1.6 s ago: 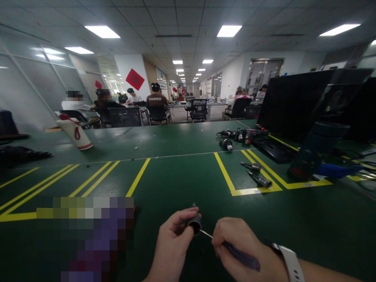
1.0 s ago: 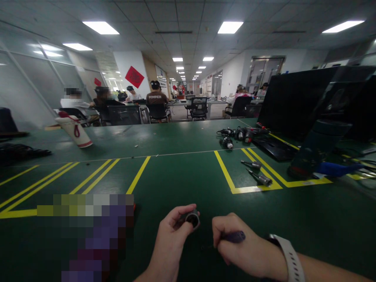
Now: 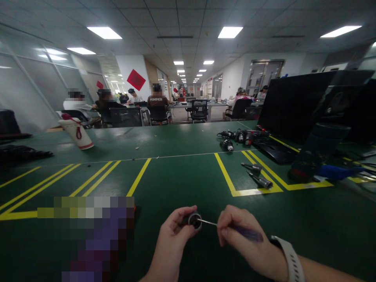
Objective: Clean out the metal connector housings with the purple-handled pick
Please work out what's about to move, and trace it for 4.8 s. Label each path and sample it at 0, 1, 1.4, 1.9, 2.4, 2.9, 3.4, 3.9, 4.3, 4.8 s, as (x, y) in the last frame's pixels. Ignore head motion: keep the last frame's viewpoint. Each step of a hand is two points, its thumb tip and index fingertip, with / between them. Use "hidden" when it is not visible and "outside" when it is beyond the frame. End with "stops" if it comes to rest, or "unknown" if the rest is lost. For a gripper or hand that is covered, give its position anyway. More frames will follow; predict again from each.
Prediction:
purple-handled pick: (237, 231) (230, 259) (229, 263) (237, 185) (248, 177) (269, 173) (229, 228) (220, 225) (221, 223) (227, 172)
metal connector housing: (194, 221) (198, 227) (201, 219) (228, 188) (241, 173) (244, 176) (244, 176) (244, 176) (244, 176) (220, 169)
metal connector housing: (263, 182) (263, 182) (263, 182) (263, 182) (265, 179) (267, 177) (215, 220) (207, 224) (203, 228) (212, 237)
left hand: (196, 224)/(196, 210) (200, 222)/(203, 214) (206, 230)/(203, 212) (203, 227)/(199, 209) (203, 235)/(205, 220) (204, 232)/(206, 219) (204, 234)/(206, 210) (194, 231)/(205, 226) (187, 232)/(203, 225) (216, 264)/(230, 259)
right hand: (224, 232)/(223, 236) (224, 248)/(217, 260) (206, 250)/(198, 244) (237, 187)/(227, 181) (243, 177)/(242, 172) (265, 181)/(265, 178) (226, 239)/(218, 223) (207, 245)/(207, 223) (213, 223)/(209, 218) (221, 174)/(218, 167)

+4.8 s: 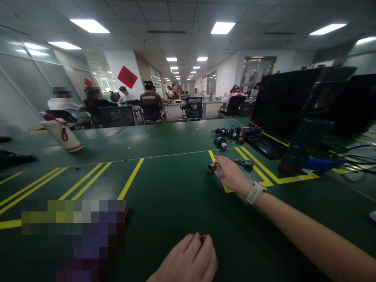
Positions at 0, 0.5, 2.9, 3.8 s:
purple-handled pick: (219, 170) (219, 174) (210, 265) (225, 278)
metal connector housing: (202, 237) (207, 263) (193, 254) (191, 256)
left hand: (208, 262)/(222, 256) (196, 258)/(214, 252) (198, 254)/(194, 241) (194, 253)/(194, 244)
right hand: (214, 173)/(211, 166) (212, 171)/(210, 166) outside outside

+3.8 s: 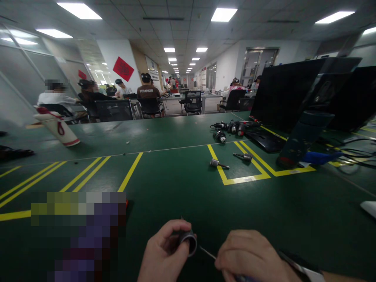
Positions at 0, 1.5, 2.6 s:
purple-handled pick: (220, 262) (212, 260) (231, 267)
right hand: (223, 276)/(212, 278) (224, 276)/outside outside

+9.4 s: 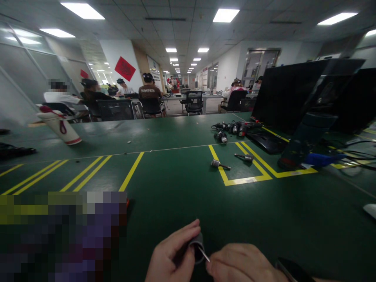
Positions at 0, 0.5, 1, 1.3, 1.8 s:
purple-handled pick: hidden (241, 241) (231, 240) (230, 241) (230, 237)
metal connector housing: (196, 248) (183, 229) (188, 242) (194, 246) (196, 242)
left hand: (190, 246)/(203, 230) (182, 230)/(189, 217) (186, 241)/(193, 227) (189, 254)/(201, 240) (192, 251)/(203, 237)

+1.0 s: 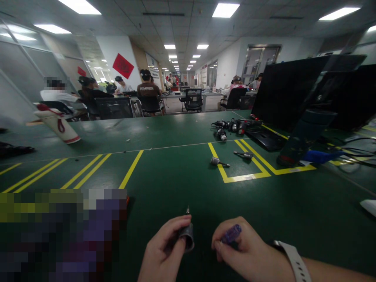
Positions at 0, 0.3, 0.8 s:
metal connector housing: (187, 237) (193, 242) (195, 238)
left hand: (185, 237)/(192, 223) (189, 249)/(200, 235) (191, 247)/(202, 232)
right hand: (219, 246)/(216, 256) (218, 244)/(213, 254) (216, 238)/(212, 248)

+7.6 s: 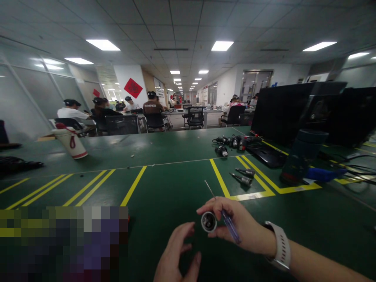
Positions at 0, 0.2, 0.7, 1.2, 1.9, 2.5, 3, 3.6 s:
purple-handled pick: (227, 219) (223, 231) (252, 163) (253, 168) (233, 211) (240, 237) (246, 241) (239, 251)
metal connector housing: (209, 222) (204, 232) (220, 201) (241, 188) stops
metal connector housing: (247, 172) (247, 172) (247, 172) (247, 169) (180, 216) (197, 251) (200, 248) (183, 245)
left hand: (193, 252)/(195, 222) (202, 242)/(200, 206) (226, 210)/(227, 200) (242, 202)/(239, 178) (187, 220)/(190, 213) (197, 254)/(207, 253) (188, 264)/(209, 255) (195, 255)/(194, 234)
right hand: (209, 239)/(220, 223) (205, 251)/(217, 232) (241, 163)/(241, 160) (244, 169)/(245, 166) (219, 204)/(212, 217) (235, 252)/(234, 256) (232, 257)/(231, 256) (220, 261)/(226, 274)

